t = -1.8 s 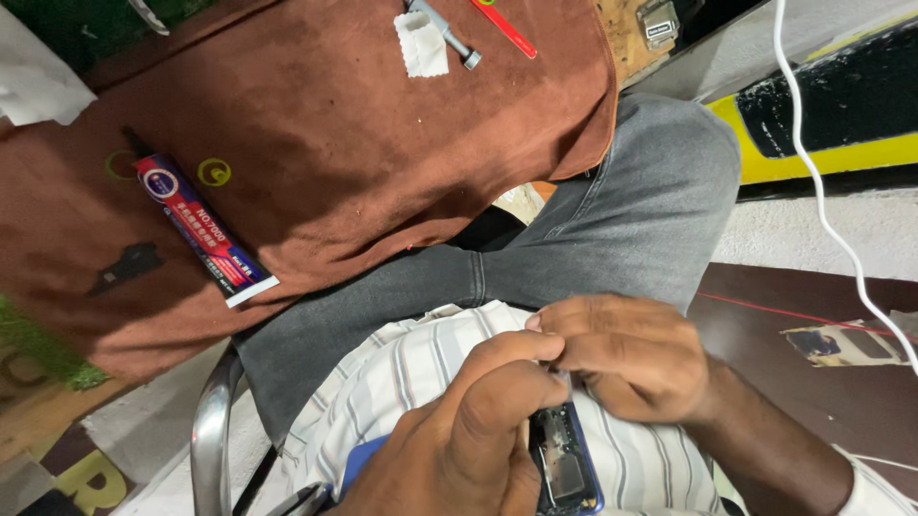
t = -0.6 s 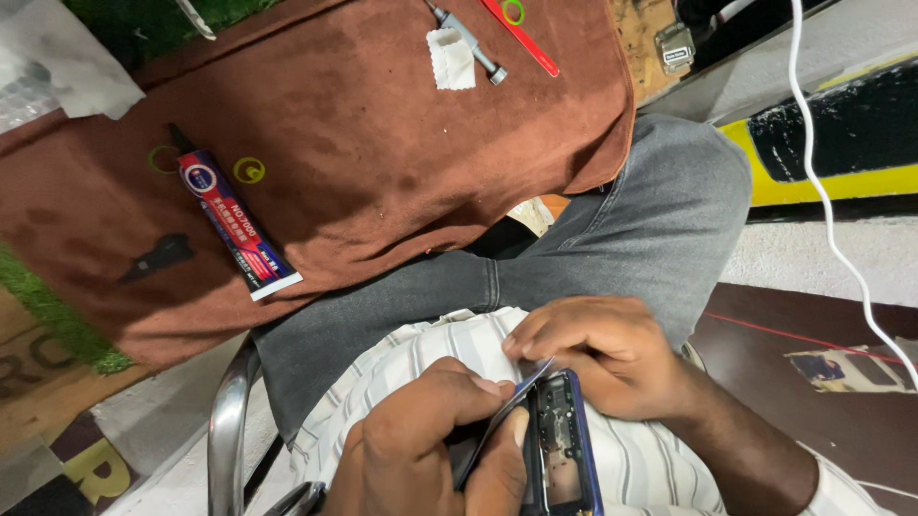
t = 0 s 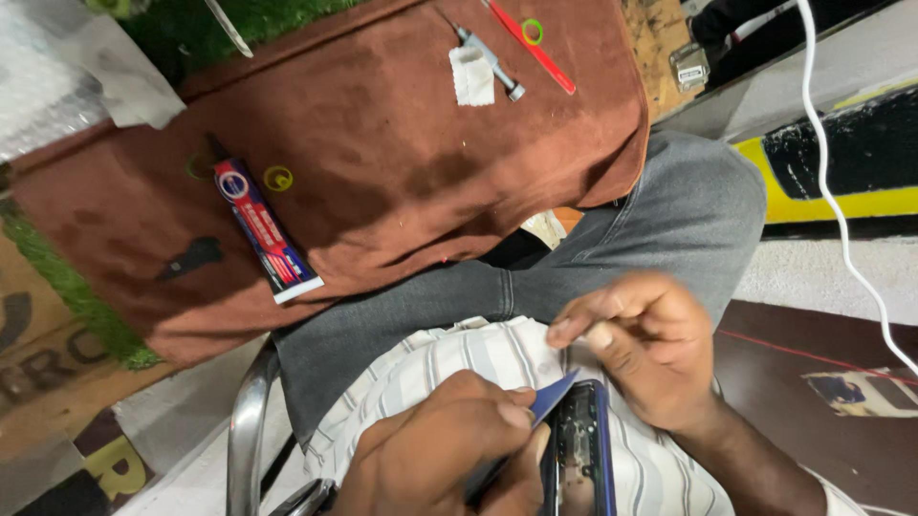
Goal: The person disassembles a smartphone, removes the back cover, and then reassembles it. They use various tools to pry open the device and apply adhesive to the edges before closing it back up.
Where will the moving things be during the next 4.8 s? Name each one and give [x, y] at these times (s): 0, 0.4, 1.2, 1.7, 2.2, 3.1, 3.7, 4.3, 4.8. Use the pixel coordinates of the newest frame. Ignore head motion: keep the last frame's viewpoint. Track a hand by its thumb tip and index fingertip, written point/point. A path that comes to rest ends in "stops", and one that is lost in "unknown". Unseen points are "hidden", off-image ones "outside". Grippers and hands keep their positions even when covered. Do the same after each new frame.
blue smartphone: [562, 451] [504, 242] [461, 238] [449, 246] [450, 253] [448, 252] [450, 260] [452, 255] [447, 248]
thin metal razor blade: [592, 333] [561, 184] [557, 186] [523, 240] [514, 263] [503, 245] [493, 249] [489, 243] [491, 237]
left hand: [539, 439]/[514, 419] [511, 276]/[531, 245] [477, 264]/[502, 230] [468, 263]/[491, 256] [462, 277]/[479, 275] [462, 284]/[476, 277] [470, 285]/[479, 279] [464, 283]/[473, 279] [477, 272]/[478, 272]
right hand: [600, 338]/[604, 308] [607, 263]/[552, 208] [552, 209]/[566, 187] [530, 232]/[525, 222] [518, 253]/[517, 244] [516, 238]/[509, 230] [503, 236]/[499, 229] [506, 232]/[496, 227] [507, 224]/[494, 220]

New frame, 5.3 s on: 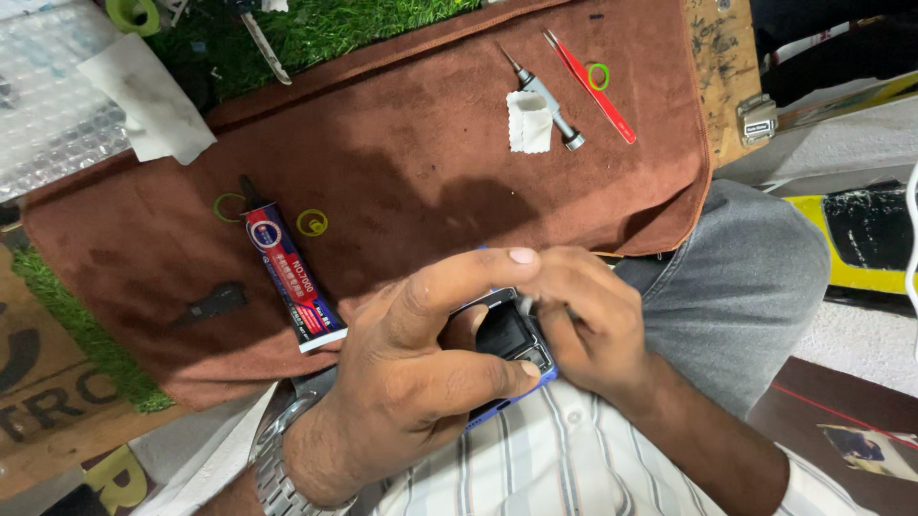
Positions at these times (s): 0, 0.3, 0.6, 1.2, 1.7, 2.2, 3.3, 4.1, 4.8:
blue smartphone: [501, 337] [500, 336] [499, 335] [491, 333] [490, 331] [411, 242] [586, 264] [582, 305] [563, 308]
thin metal razor blade: [525, 302] [523, 299] [522, 298] [518, 279] [515, 268] [551, 218] [621, 192] [692, 239] [649, 242]
left hand: [531, 375]/[526, 375] [533, 375]/[525, 374] [529, 374]/[522, 376] [517, 347]/[505, 368] [508, 347]/[488, 363] [362, 253]/[413, 226] [603, 327]/[564, 240] [581, 332]/[614, 314] [590, 340]/[621, 331]
right hand: [544, 280]/[532, 279] [542, 281]/[524, 277] [534, 275]/[521, 269] [529, 263]/[519, 257] [530, 259]/[517, 253] [547, 258]/[544, 232] [595, 270]/[595, 229] [681, 325]/[675, 275] [653, 303]/[646, 286]

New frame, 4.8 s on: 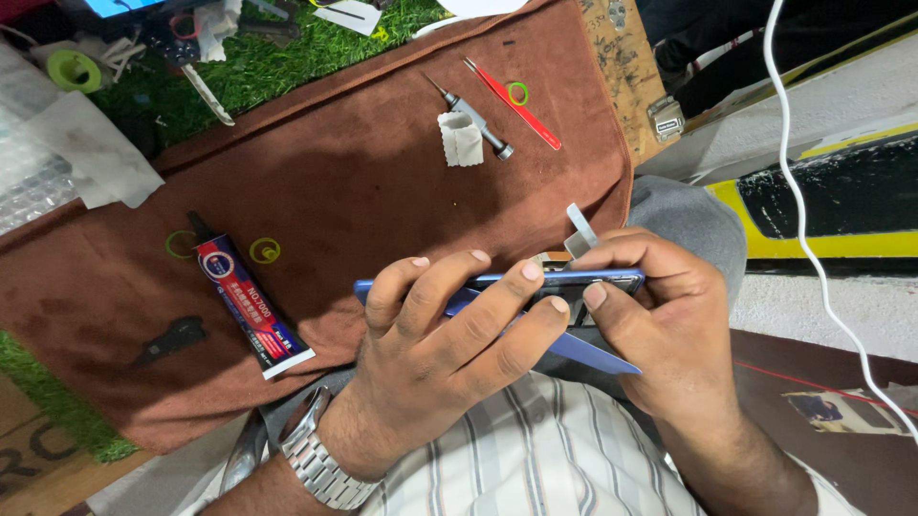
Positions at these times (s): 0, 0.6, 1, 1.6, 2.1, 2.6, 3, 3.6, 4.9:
blue smartphone: [509, 301] [510, 299] [508, 296] [509, 295] [423, 243] [442, 204] [506, 233] [461, 235] [373, 171]
thin metal razor blade: [579, 232] [579, 235] [575, 232] [578, 234] [581, 204] [513, 231] [571, 185] [499, 175] [431, 185]
left hand: [536, 326]/[557, 311] [533, 320]/[553, 306] [522, 318]/[546, 300] [522, 321]/[551, 296] [436, 232]/[428, 203] [423, 229]/[404, 186] [471, 271]/[492, 224] [448, 262]/[477, 204] [394, 150]/[301, 86]
right hand: [591, 287]/[582, 273] [590, 285]/[587, 281] [588, 284]/[585, 275] [587, 279]/[579, 277] [589, 240]/[567, 223] [521, 278]/[490, 263] [513, 275]/[543, 201] [453, 264]/[481, 191] [416, 252]/[422, 213]

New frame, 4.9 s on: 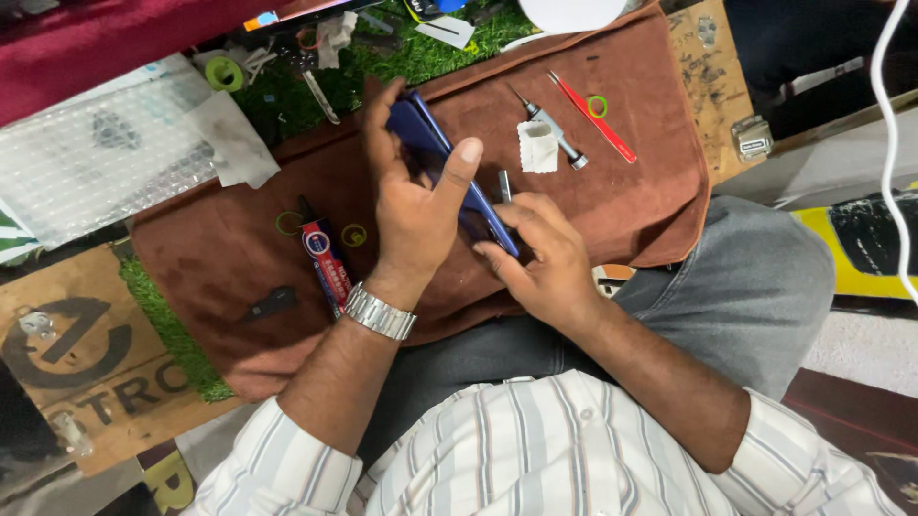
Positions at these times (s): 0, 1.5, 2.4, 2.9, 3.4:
blue smartphone: [452, 172] [454, 200] [450, 191] stops
thin metal razor blade: [503, 189] [532, 203] [495, 205] [489, 207] [486, 210]
left hand: [474, 154]/[398, 92] [464, 191]/[437, 193] [470, 194]/[431, 204] [472, 195]/[436, 206] [468, 197]/[429, 209]
right hand: [482, 251]/[493, 214] [513, 245]/[521, 218] [518, 217]/[516, 201] [512, 216]/[506, 203] [513, 232]/[504, 214]

